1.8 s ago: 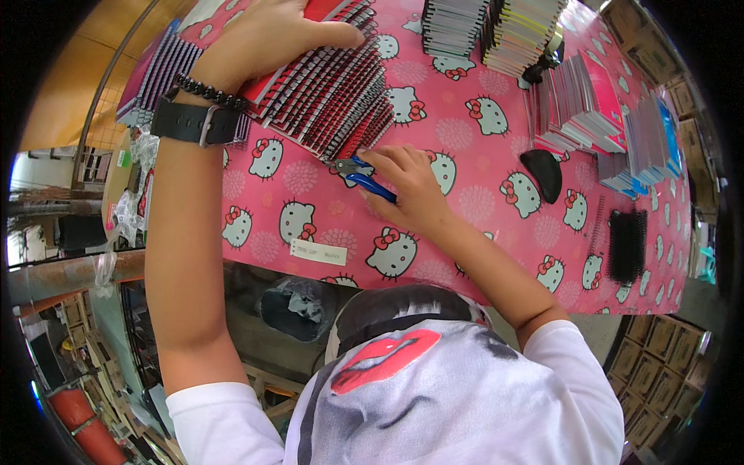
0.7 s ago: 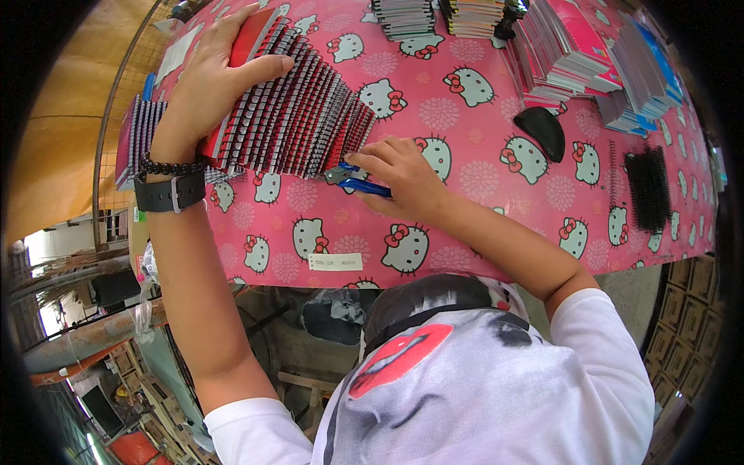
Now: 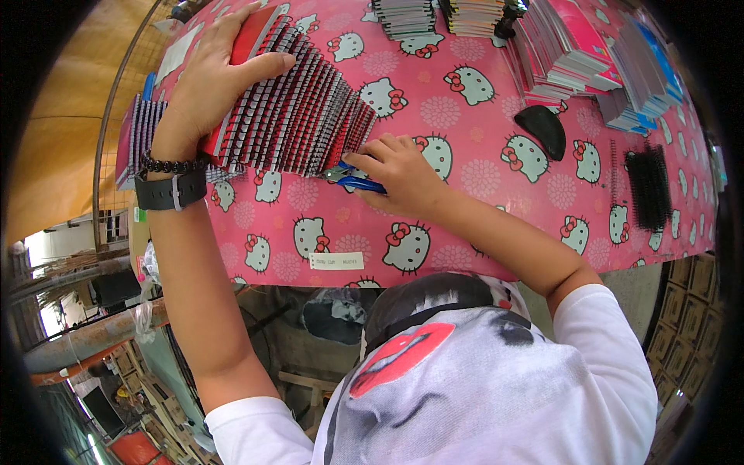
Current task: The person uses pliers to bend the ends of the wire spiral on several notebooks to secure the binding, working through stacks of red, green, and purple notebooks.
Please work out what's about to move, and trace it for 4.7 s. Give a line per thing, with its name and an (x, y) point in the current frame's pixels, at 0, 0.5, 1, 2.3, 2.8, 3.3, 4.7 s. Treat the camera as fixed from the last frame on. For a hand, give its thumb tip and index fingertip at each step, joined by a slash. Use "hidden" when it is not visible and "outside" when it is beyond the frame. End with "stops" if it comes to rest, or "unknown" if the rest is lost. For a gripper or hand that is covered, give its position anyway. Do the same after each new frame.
blue-handled pliers: (351, 178) (356, 176) (360, 187) (371, 182) (374, 178) (379, 177) (370, 178)
right hand: (361, 191)/(352, 163) (367, 191)/(358, 161) (359, 194)/(356, 193) (382, 203)/(372, 169) (388, 194)/(373, 161) (384, 194)/(377, 169) (381, 193)/(374, 167)

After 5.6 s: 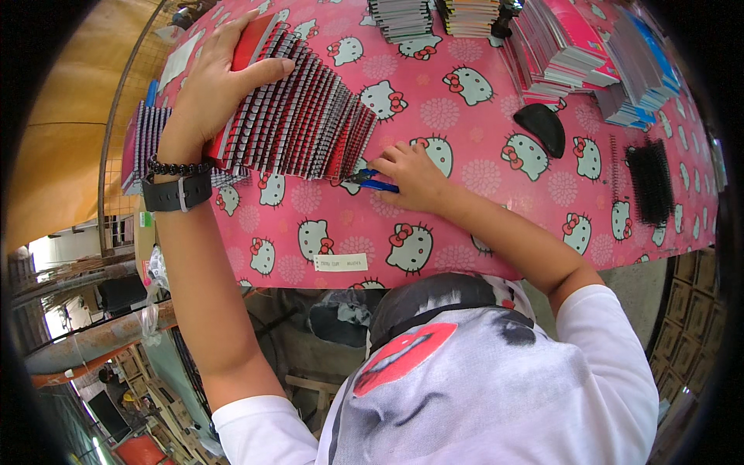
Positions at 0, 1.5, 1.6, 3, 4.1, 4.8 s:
blue-handled pliers: (370, 180) (389, 182) (390, 182) (414, 168) (409, 181) (409, 181)
stack of red spiral notebooks: (294, 109) (295, 110) (294, 110) (297, 101) (314, 37) outside
left hand: (281, 64)/(249, 13) (287, 64)/(255, 12) (286, 65)/(253, 12) (239, 147)/(230, 127) (354, 117)/(334, 106) (360, 68)/(338, 61)
right hand: (380, 191)/(380, 169) (378, 183)/(391, 186) (377, 185)/(389, 187) (405, 177)/(403, 144) (407, 106)/(406, 86) (423, 116)/(418, 88)

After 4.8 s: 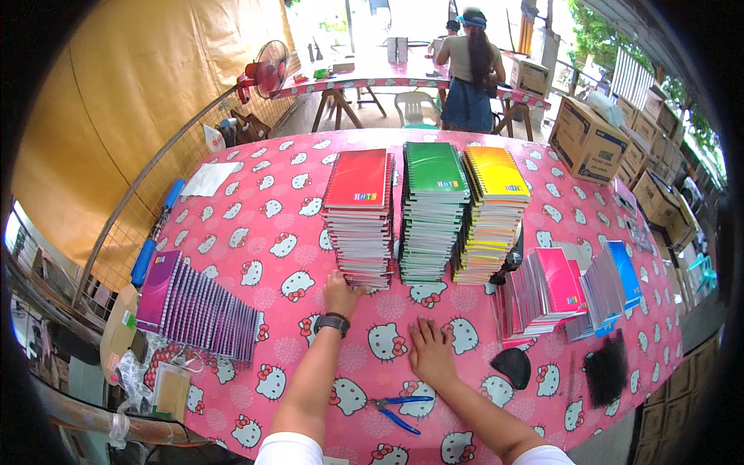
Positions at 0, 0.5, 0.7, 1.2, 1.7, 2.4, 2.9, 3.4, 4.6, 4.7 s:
stack of red spiral notebooks: (359, 215) (366, 212) (361, 211) (365, 211) (357, 211) (358, 212) (370, 208) (367, 208) (374, 214) (374, 214)
left hand: (368, 290)/(350, 277) (372, 284)/(352, 273) (368, 285)/(347, 272) (369, 268)/(346, 245) (361, 267)/(344, 242) (355, 283)/(340, 255) (362, 290)/(353, 263) (367, 290)/(356, 262) (256, 367)/(229, 357) (252, 364)/(224, 353)
right hand: (414, 351)/(415, 326) (411, 350)/(411, 326) (411, 349)/(410, 324) (385, 296)/(397, 268) (376, 287)/(393, 261) (379, 292)/(396, 270) (374, 300)/(392, 274) (384, 305)/(399, 273) (307, 337)/(297, 316) (297, 330)/(288, 308)

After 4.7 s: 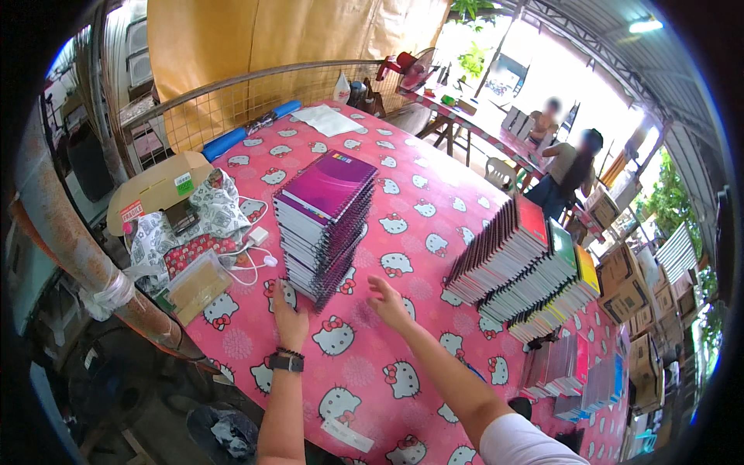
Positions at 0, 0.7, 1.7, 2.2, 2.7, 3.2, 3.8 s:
blue-handled pliers: (474, 372) (474, 372) (474, 372) (474, 372) (489, 397) (555, 427) (589, 384)
stack of purple spiral notebooks: (325, 224) (331, 227) (393, 300) (414, 319) (402, 315) (477, 361) (477, 361)
left hand: (303, 307)/(281, 281) (303, 297)/(298, 280) (347, 355)/(344, 338) (361, 362)/(367, 345) (358, 378)/(358, 350) (458, 384)/(439, 349) (417, 294)/(423, 280)
right hand: (369, 300)/(372, 277) (347, 279)/(348, 261) (400, 346)/(402, 334) (421, 369)/(425, 353) (449, 398)/(474, 375) (483, 413)/(483, 383) (499, 336)/(519, 319)

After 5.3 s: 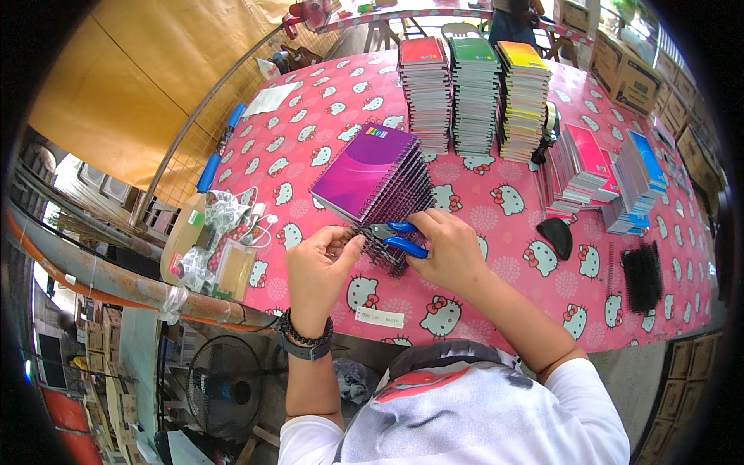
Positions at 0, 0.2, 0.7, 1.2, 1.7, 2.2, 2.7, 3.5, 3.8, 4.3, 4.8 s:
blue-handled pliers: (394, 236) (400, 237) (399, 241) (401, 241) (404, 243) (405, 244) (409, 248) (417, 244) (412, 245) stops
bunch of black spiral wire offcuts: (338, 243) (335, 239) (341, 245) (348, 246) (348, 247) (351, 248) (355, 252) stops
left hand: (359, 238)/(352, 235) (354, 238)/(348, 234) (361, 242)/(355, 237) (366, 242)/(359, 239) (367, 245)/(360, 241) (374, 246)/(365, 241) (378, 249)/(367, 243) stops
right hand: (412, 251)/(414, 224) (416, 254)/(417, 226) (417, 257)/(418, 229) (417, 257)/(420, 231) (420, 257)/(418, 230) (421, 256)/(421, 233) (426, 263)/(421, 236) (430, 260)/(427, 231) (428, 264)/(425, 232) (424, 267)/(424, 245) (425, 265)/(422, 240)

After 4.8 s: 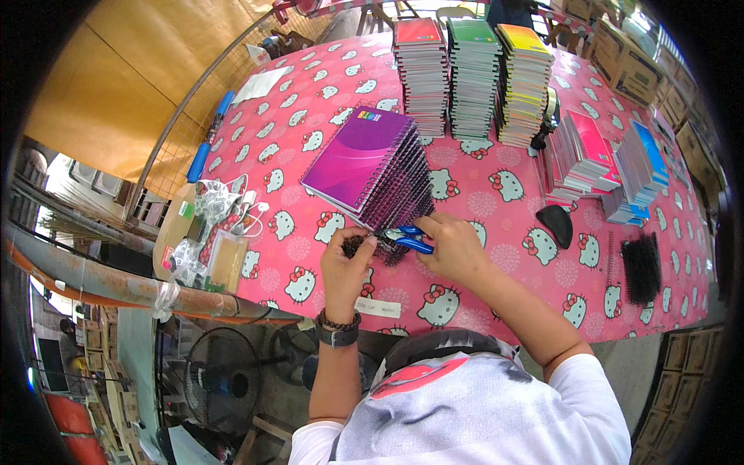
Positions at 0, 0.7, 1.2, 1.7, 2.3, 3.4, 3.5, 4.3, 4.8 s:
blue-handled pliers: (406, 237) (416, 237) (415, 240) (411, 241) (405, 243) (409, 247) (408, 247) (410, 249) (415, 249)
left hand: (371, 238)/(365, 234) (370, 242)/(361, 237) (370, 245)/(359, 238) (375, 245)/(366, 241) (377, 249)/(370, 242) (378, 247)/(368, 244) (377, 247)/(368, 244) (380, 250)/(371, 244) (384, 252)/(373, 244)
right hand: (421, 254)/(418, 227) (426, 254)/(425, 229) (428, 256)/(427, 234) (425, 258)/(425, 235) (423, 256)/(422, 234) (426, 259)/(425, 241) stops

